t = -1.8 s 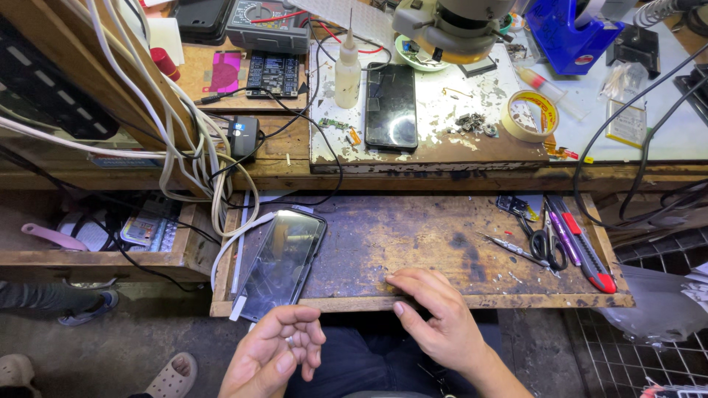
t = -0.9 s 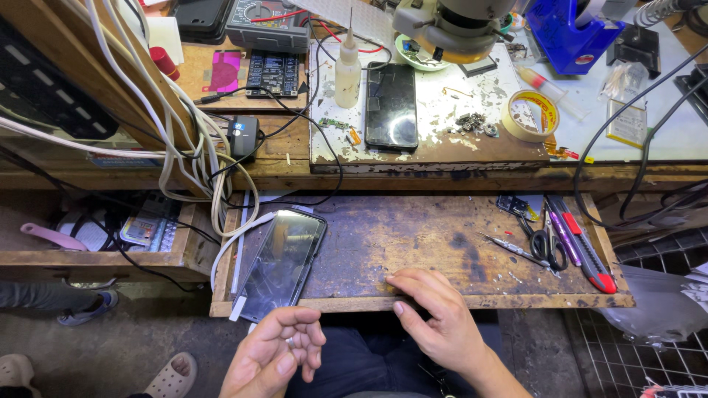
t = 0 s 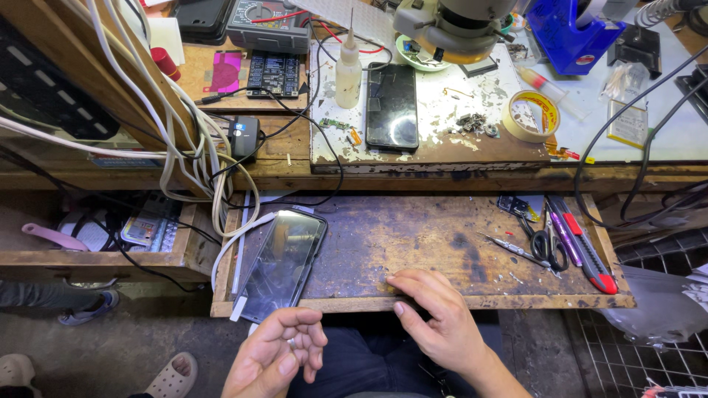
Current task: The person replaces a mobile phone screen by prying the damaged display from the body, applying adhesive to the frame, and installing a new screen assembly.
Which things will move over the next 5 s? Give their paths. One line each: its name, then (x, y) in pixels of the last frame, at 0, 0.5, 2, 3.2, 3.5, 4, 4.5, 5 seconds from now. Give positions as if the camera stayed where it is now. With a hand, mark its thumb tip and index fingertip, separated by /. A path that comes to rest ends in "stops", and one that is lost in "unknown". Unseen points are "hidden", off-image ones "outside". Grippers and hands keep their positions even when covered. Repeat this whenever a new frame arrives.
left hand: (290, 353)/(314, 312) (290, 353)/(316, 313) (238, 298)/(222, 270) (306, 299)/(278, 252) (307, 295)/(281, 251) (310, 297)/(278, 252) (268, 317)/(223, 279) (215, 324)/(185, 297)

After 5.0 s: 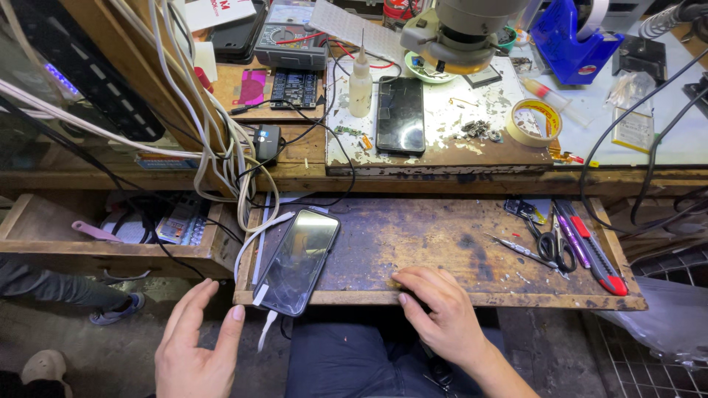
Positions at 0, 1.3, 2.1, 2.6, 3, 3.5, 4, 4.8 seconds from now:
left hand: (237, 310)/(212, 285) (226, 290)/(216, 267) unknown
right hand: (403, 298)/(397, 278) (393, 260)/(388, 245) (389, 269)/(384, 251) (383, 271)/(378, 254) stops

